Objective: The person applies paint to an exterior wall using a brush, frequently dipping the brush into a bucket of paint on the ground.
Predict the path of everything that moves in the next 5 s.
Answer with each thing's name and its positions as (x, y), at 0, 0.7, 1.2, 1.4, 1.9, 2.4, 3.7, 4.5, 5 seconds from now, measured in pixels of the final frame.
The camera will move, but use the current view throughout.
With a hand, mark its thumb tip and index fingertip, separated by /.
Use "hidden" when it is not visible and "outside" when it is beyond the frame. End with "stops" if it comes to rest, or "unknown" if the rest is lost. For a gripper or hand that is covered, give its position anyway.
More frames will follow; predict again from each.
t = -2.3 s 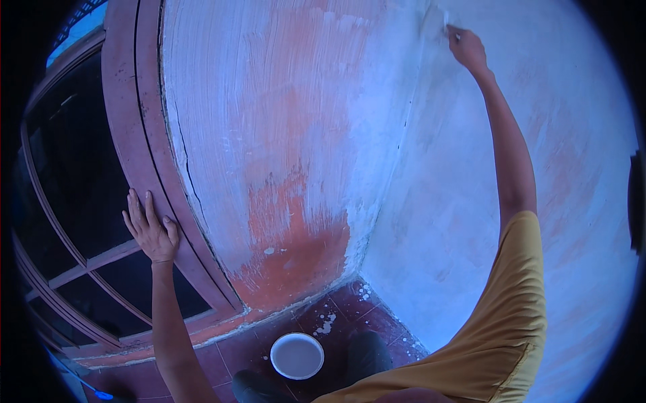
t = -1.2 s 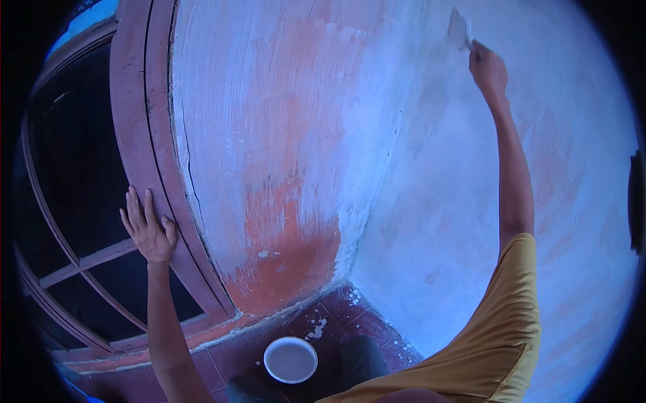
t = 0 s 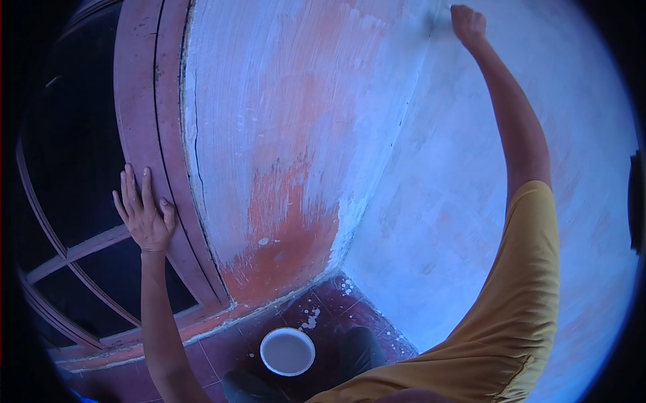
white paint brush: (450, 16) (428, 183) (407, 175) (395, 161) (415, 99) (396, 176) (441, 105) (419, 174) (459, 60)
right hand: (454, 16)/(455, 14) (441, 163)/(437, 167) (406, 162)/(410, 160) (396, 144)/(401, 140) (412, 85)/(417, 86) (372, 193)/(376, 190) (437, 85)/(437, 80) (415, 156)/(416, 150) (452, 73)/(446, 68)

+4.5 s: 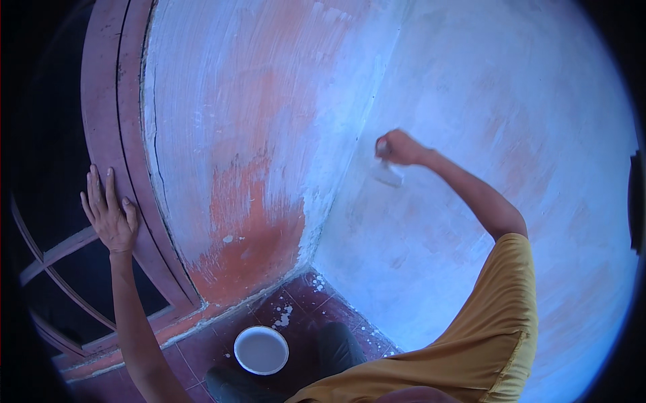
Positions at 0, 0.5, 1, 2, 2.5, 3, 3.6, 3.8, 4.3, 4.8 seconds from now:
white paint brush: (387, 169) (431, 53) (413, 40) (392, 104) (383, 93) (415, 72) (456, 48) (416, 112) (395, 120) (442, 31)
right hand: (382, 151)/(383, 145) (423, 66)/(416, 61) (418, 48)/(413, 42) (398, 83)/(395, 79) (394, 97)/(387, 93) (438, 41)/(439, 46) (450, 63)/(443, 56) (407, 137)/(401, 137) (396, 96)/(399, 93) (419, 42)/(417, 42)

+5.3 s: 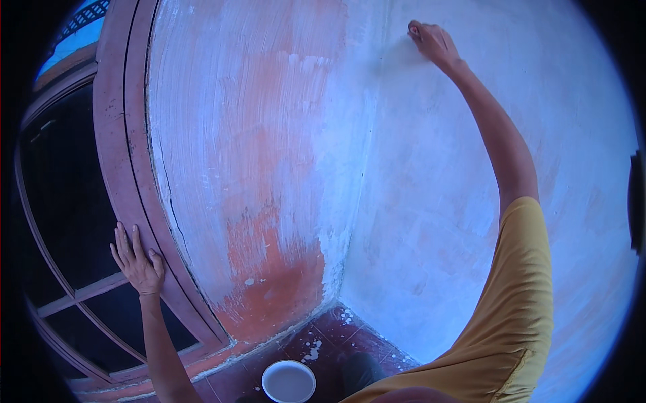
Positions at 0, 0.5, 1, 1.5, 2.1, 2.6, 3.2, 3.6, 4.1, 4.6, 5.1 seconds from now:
white paint brush: (414, 35) (394, 110) (403, 59) (392, 102) (391, 64) (361, 203) (383, 99) (371, 112) (370, 172) (384, 126) (342, 272)
right hand: (414, 35)/(413, 31) (379, 89)/(377, 85) (387, 84)/(387, 82) (389, 87)/(388, 85) (384, 92)/(384, 88) (374, 213)/(372, 211) (397, 111)/(397, 102) (384, 132)/(385, 120) (385, 174)/(382, 167) (382, 127)/(384, 119) (358, 271)/(357, 263)

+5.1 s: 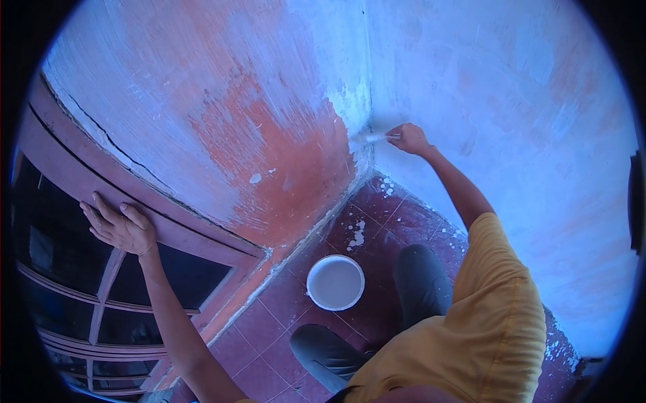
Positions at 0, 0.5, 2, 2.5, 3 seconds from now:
white paint brush: (371, 138) outside hidden outside outside
right hand: (391, 133)/(387, 124) outside outside outside outside

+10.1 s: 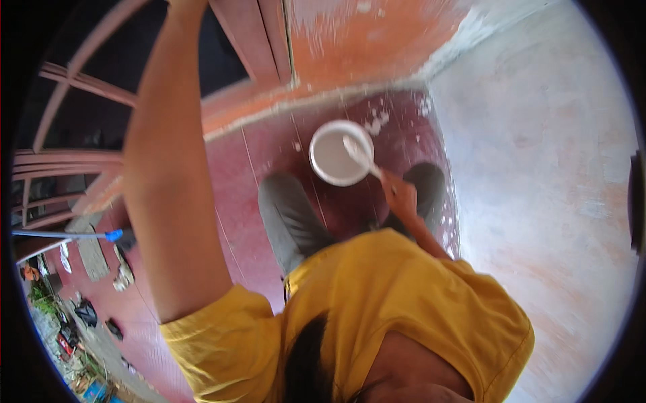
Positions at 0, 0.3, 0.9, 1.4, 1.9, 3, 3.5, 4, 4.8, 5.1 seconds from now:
white paint brush: (360, 156) (350, 173) (351, 167) (348, 164) (351, 168) (356, 162) (359, 164) (355, 161) (358, 164) (359, 171)
right hand: (384, 176)/(383, 168) (369, 187)/(369, 180) (366, 178)/(365, 171) (364, 178)/(363, 173) (365, 176)/(365, 172) (373, 178)/(374, 176) (376, 175)/(376, 174) (375, 182)/(375, 174) (375, 186)/(376, 177) (377, 185)/(379, 178)

